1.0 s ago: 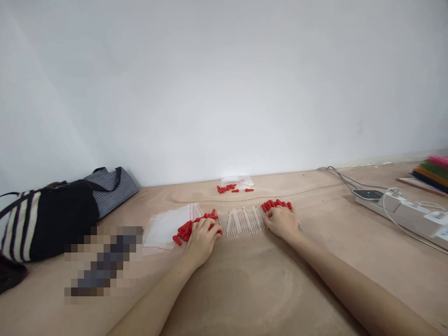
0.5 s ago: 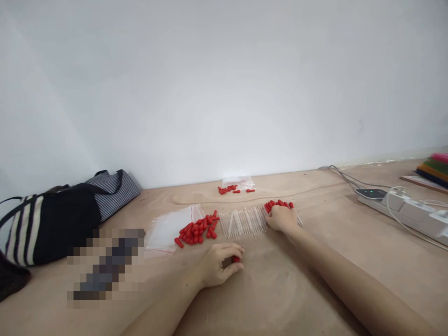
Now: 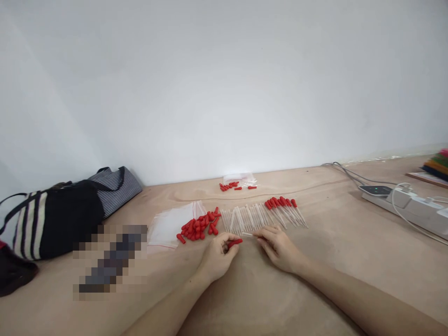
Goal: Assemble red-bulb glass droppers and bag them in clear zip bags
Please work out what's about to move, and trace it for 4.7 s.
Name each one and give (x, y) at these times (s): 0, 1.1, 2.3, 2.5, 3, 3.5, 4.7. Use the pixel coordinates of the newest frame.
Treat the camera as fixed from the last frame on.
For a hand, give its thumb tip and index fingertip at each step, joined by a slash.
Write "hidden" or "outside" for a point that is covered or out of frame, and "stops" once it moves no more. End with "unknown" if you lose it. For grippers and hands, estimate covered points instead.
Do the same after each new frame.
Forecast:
red rubber bulb: (236, 242) (231, 243) (232, 249) (235, 245) (264, 204) stops
clear glass dropper tube: (251, 235) (246, 241) (246, 247) (247, 244) (270, 213) hidden (271, 217)
left hand: (238, 248)/(243, 244) (235, 242)/(238, 244) (242, 248)/(242, 250) (243, 245)/(243, 243) (220, 240)/(217, 226) (216, 232)/(217, 233) (239, 243)/(243, 241)
right hand: (262, 239)/(252, 237) (254, 243)/(249, 248) (252, 245)/(248, 253) (253, 245)/(250, 251) (273, 210)/(274, 213) (268, 212)/(271, 218) (262, 241)/(250, 240)

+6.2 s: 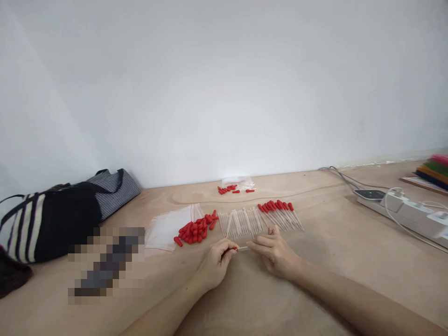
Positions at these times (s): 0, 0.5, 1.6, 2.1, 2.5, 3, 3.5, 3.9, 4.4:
red rubber bulb: (234, 250) (233, 254) (232, 247) (280, 206) hidden hidden hidden hidden hidden
clear glass dropper tube: (246, 248) (246, 251) (245, 246) (285, 214) hidden hidden hidden hidden hidden
red rubber bulb: hidden hidden hidden hidden hidden (195, 227) (218, 229) (232, 241) (230, 240)
clear glass dropper tube: hidden hidden hidden hidden hidden hidden (262, 205) (251, 230) (243, 240)
left hand: (234, 249)/(239, 255) (238, 254)/(240, 258) (238, 249)/(240, 237) (214, 237)/(214, 229) (211, 235)/(210, 227) (199, 227)/(200, 225) (214, 231)/(220, 230) (230, 243)/(235, 237) (231, 243)/(236, 244)
right hand: (262, 250)/(246, 249) (254, 250)/(249, 256) (252, 248)/(251, 252) (282, 211)/(282, 212) (275, 212)/(276, 214) (264, 214)/(268, 220) (268, 211)/(269, 216) (263, 234)/(253, 233) (253, 246)/(247, 249)

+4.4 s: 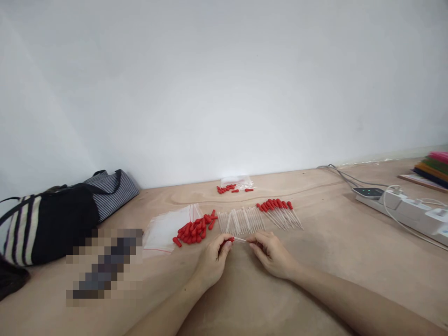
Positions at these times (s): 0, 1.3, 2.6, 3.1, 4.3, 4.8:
red rubber bulb: (230, 240) (229, 251) (230, 250) (232, 246) (288, 205) (289, 205)
clear glass dropper tube: (242, 240) (243, 249) (244, 248) (247, 246) (293, 215) (297, 218)
left hand: (231, 243)/(235, 243) (237, 252)/(239, 250) (239, 252)/(239, 252) (238, 251)/(237, 240) (205, 232)/(205, 232) (212, 228)/(210, 225)
right hand: (252, 245)/(246, 248) (250, 247)/(251, 256) (249, 245)/(253, 257) (253, 247)/(248, 249) (287, 212)/(288, 213) (247, 218)/(249, 222)

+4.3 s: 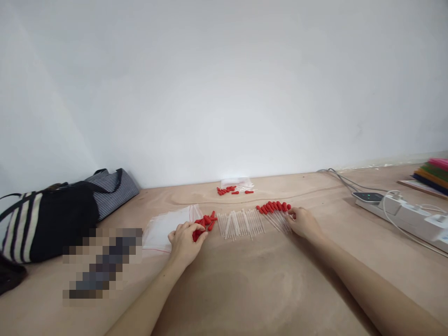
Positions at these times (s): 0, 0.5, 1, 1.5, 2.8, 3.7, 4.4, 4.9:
clear glass dropper tube: hidden hidden hidden (233, 215) (242, 250) stops
left hand: (204, 233)/(204, 233) (212, 229)/(209, 227) (208, 226)/(209, 227) (222, 256)/(226, 256) (232, 251)/(235, 252) (236, 254)/(238, 258) stops
right hand: (287, 215)/(288, 216) (246, 220)/(248, 224) (228, 220)/(231, 220) (234, 215)/(236, 220) (249, 252)/(243, 257) (251, 253)/(245, 260) (249, 251)/(244, 258) (248, 256)/(247, 259)

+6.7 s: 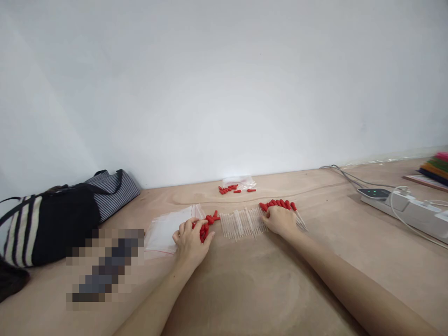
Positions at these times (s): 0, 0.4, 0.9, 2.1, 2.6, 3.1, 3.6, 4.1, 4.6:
red rubber bulb: hidden hidden (209, 216) (232, 243) (232, 245) (234, 251) (235, 255) (235, 254) (233, 248)
clear glass dropper tube: hidden hidden (269, 223) (248, 243) (248, 246) (248, 249) (249, 252) (249, 251) (247, 247)
left hand: (210, 232)/(207, 224) (207, 227)/(202, 223) (210, 225)/(218, 220) (239, 245)/(236, 240) (242, 248)/(243, 245) (243, 255)/(244, 248) (244, 258)/(246, 252) (244, 257)/(246, 251) (241, 251)/(239, 230)
right hand: (264, 215)/(269, 220) (266, 220)/(268, 221) (273, 227)/(276, 232) (255, 246)/(249, 249) (253, 249)/(249, 254) (256, 247)/(253, 253) (253, 251)/(254, 260) (251, 250)/(254, 262) (254, 250)/(251, 252)

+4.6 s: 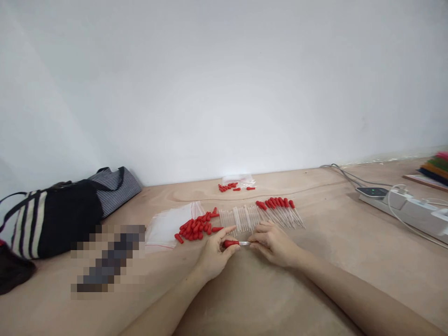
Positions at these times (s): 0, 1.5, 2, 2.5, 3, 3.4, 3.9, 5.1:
red rubber bulb: (216, 230) (218, 225) (226, 234) (229, 240) (230, 243) (231, 245) (232, 246) (252, 206)
clear glass dropper tube: hidden hidden (257, 218) (244, 239) (243, 242) (244, 244) (243, 245) (259, 217)
left hand: (239, 246)/(237, 226) (218, 228)/(220, 227) (229, 235)/(230, 240) (234, 241)/(235, 243) (235, 243)/(238, 245) (237, 245)/(239, 248) (237, 247)/(238, 250) (219, 229)/(217, 215)
right hand: (251, 245)/(248, 248) (261, 212)/(266, 213) (260, 221)/(259, 226) (251, 244)/(243, 244) (254, 245)/(242, 244) (251, 245)/(243, 248) (247, 244)/(240, 253) (261, 220)/(259, 225)

